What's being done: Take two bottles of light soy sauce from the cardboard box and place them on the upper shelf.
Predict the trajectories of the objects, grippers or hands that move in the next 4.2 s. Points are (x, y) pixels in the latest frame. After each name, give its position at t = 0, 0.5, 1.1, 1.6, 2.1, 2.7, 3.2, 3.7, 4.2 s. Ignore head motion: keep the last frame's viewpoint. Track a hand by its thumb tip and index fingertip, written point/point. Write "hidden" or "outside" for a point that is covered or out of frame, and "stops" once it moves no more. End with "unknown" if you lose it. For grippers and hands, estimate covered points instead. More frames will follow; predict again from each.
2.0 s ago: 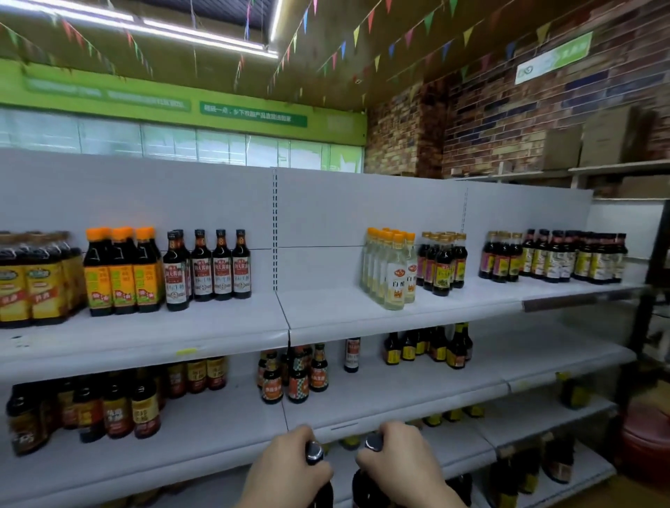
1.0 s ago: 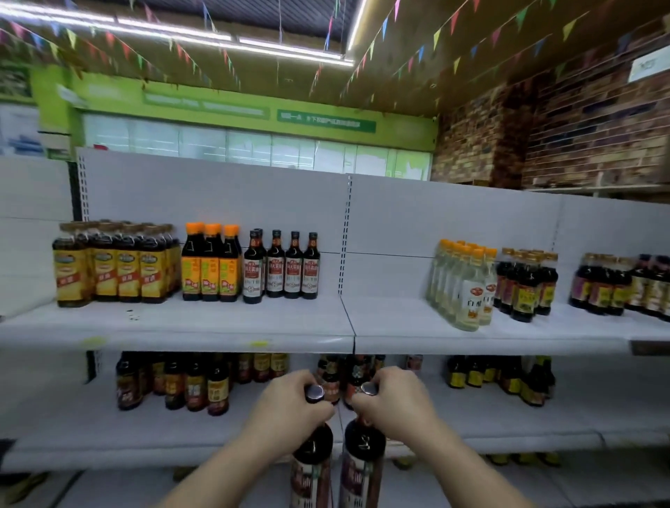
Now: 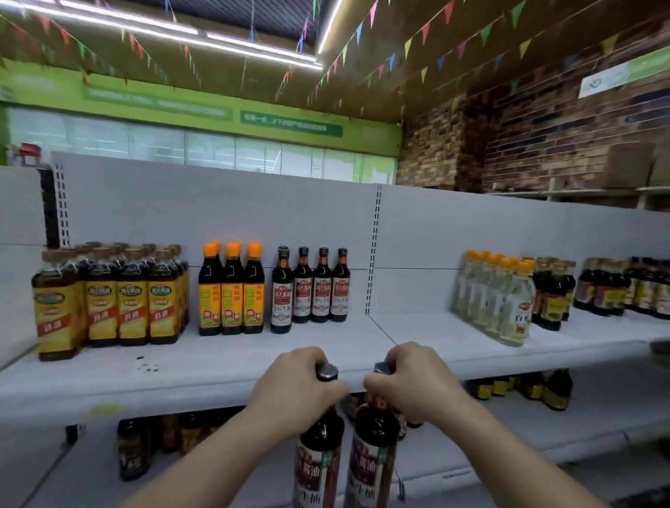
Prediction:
light soy sauce bottle with red and white label: (318, 450) (322, 400) (317, 324) (302, 301) (298, 299) (305, 300) (304, 306) (306, 304) (309, 301)
light soy sauce bottle with red and white label: (374, 447) (371, 396) (354, 319) (331, 298) (327, 299) (333, 299) stops
left hand: (343, 381)/(327, 380) (337, 348)/(328, 347) (324, 272)/(310, 272) (313, 255)/(302, 259) (312, 261)/(303, 265) (318, 265)/(308, 265) (305, 337)/(301, 317) (314, 329)/(303, 317) (315, 323)/(303, 320)
right hand: (371, 377)/(395, 384) (368, 340)/(390, 343) (349, 268)/(366, 273) (327, 257)/(340, 263) (330, 268)/(340, 271) (329, 270)/(335, 268) (321, 314)/(341, 301) (328, 317)/(336, 300) (329, 321)/(339, 306)

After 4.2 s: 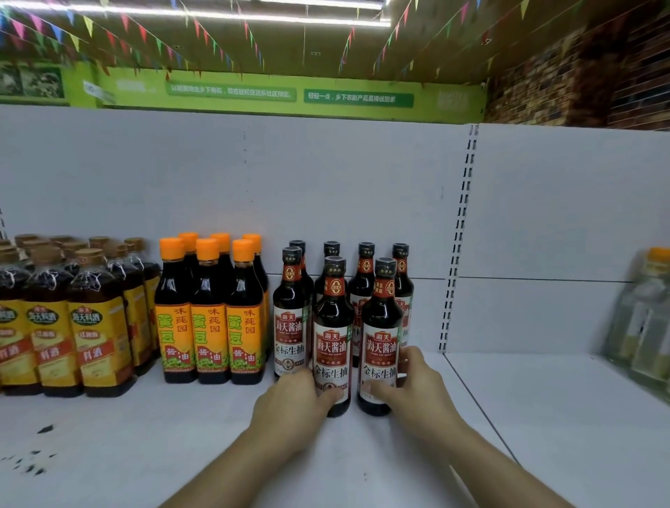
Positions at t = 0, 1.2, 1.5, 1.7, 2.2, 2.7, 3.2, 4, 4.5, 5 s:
light soy sauce bottle with red and white label: (333, 340) (330, 322) (330, 323) (330, 322) (331, 323) (331, 323) (331, 323) (331, 323) (331, 323) hidden
light soy sauce bottle with red and white label: (380, 340) (366, 323) (365, 322) (365, 323) (366, 323) (368, 324) (368, 324) (368, 324) (368, 324) hidden
left hand: (341, 385)/(323, 372) (339, 365)/(323, 371) (339, 367)/(323, 371) (339, 362)/(322, 369) (317, 359)/(307, 366) (286, 373)/(275, 383) (219, 440)/(215, 446) outside unknown
right hand: (367, 386)/(388, 353) (356, 361)/(371, 344) (356, 361)/(369, 344) (354, 362)/(371, 344) (357, 361)/(375, 365) (333, 371)/(347, 379) (327, 425)/(349, 435) outside unknown

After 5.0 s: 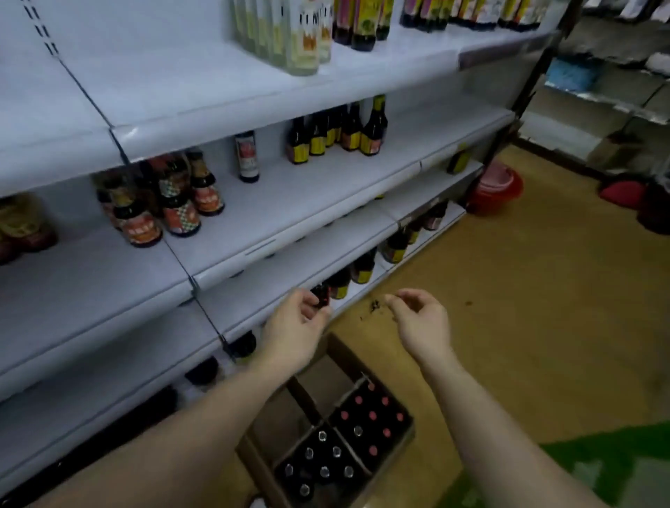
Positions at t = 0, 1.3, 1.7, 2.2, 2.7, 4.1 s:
light soy sauce bottle with red and white label: (290, 471) (293, 472) (292, 478) (292, 477) (292, 478) (287, 420)
light soy sauce bottle with red and white label: (306, 488) (306, 489) (304, 496) (303, 496) (308, 498) (327, 428)
left hand: (327, 302)/(316, 303) (300, 465)/(298, 451) (294, 474)/(297, 460) (294, 473)/(298, 460) (294, 476)/(292, 466) (293, 423)/(285, 412)
right hand: (387, 292)/(393, 294) (306, 488)/(313, 487) (297, 490)/(309, 484) (298, 487)/(307, 480) (301, 493)/(308, 490) (317, 425)/(328, 420)

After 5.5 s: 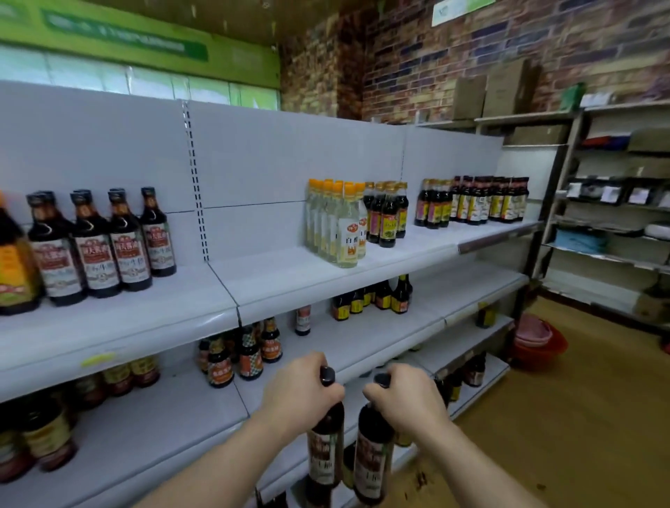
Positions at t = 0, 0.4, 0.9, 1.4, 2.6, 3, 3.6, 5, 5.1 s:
light soy sauce bottle with red and white label: (326, 438) (319, 421) (261, 398) (147, 390) outside (32, 274) (66, 269) (76, 276) (77, 277)
light soy sauce bottle with red and white label: (374, 445) (375, 420) (325, 390) (214, 378) (27, 300) (82, 259) (111, 258) (117, 260) (117, 260)
left hand: (340, 382)/(324, 378) (331, 353)/(316, 346) (272, 323)/(254, 320) (165, 304)/(150, 300) outside (30, 198)/(10, 207) (70, 209)/(54, 213) (91, 310)/(82, 278) (95, 308)/(82, 279)
right hand: (368, 384)/(388, 396) (365, 355)/(386, 360) (315, 316)/(341, 320) (212, 299)/(234, 308) (28, 224)/(51, 238) (64, 195)/(79, 206) (93, 209)/(110, 216) (103, 281)/(124, 256) (105, 281)/(123, 257)

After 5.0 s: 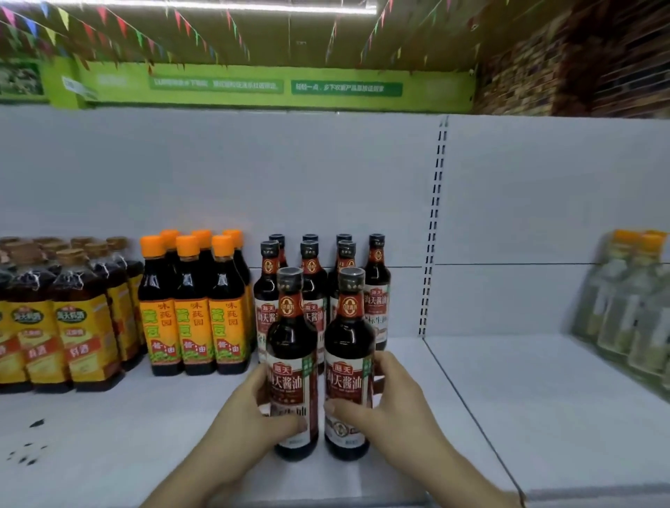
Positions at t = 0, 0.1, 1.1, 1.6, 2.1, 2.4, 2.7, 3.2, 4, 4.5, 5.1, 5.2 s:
light soy sauce bottle with red and white label: (292, 369) (293, 368) (300, 363) (301, 363) (299, 361) (300, 363) (300, 361) (299, 360) (283, 358) (263, 345) (259, 335) (259, 334)
light soy sauce bottle with red and white label: (349, 369) (349, 369) (375, 340) (384, 322) (381, 313) stops
left hand: (301, 432)/(297, 372) (305, 430)/(297, 372) (322, 416)/(300, 374) (321, 415)/(299, 371) (320, 416)/(299, 376) (319, 415)/(298, 373) (319, 413)/(298, 374) (320, 415)/(295, 365) (271, 396)/(265, 361) (250, 378)/(252, 360) (247, 368)/(254, 350) (248, 368)/(254, 349)
right hand: (326, 402)/(353, 353) (328, 402)/(352, 355) (360, 367)/(382, 336) (373, 345)/(386, 322) (373, 334)/(390, 316) (372, 331)/(386, 313) (372, 331)/(385, 313) (333, 367)/(346, 353) (283, 405)/(298, 368) (266, 385)/(276, 356) (262, 374)/(273, 348) (262, 373)/(274, 346)

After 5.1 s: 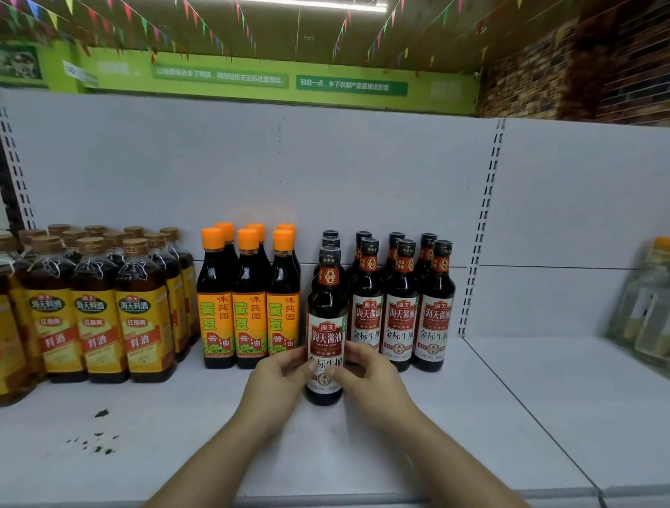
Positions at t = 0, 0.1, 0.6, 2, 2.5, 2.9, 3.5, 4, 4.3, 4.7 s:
left hand: (315, 363)/(318, 345) (314, 362)/(318, 344) (316, 361)/(318, 342) outside outside outside outside outside outside outside
right hand: (327, 369)/(333, 343) (327, 368)/(334, 341) (327, 361)/(335, 335) (350, 503)/(368, 486) outside outside unknown

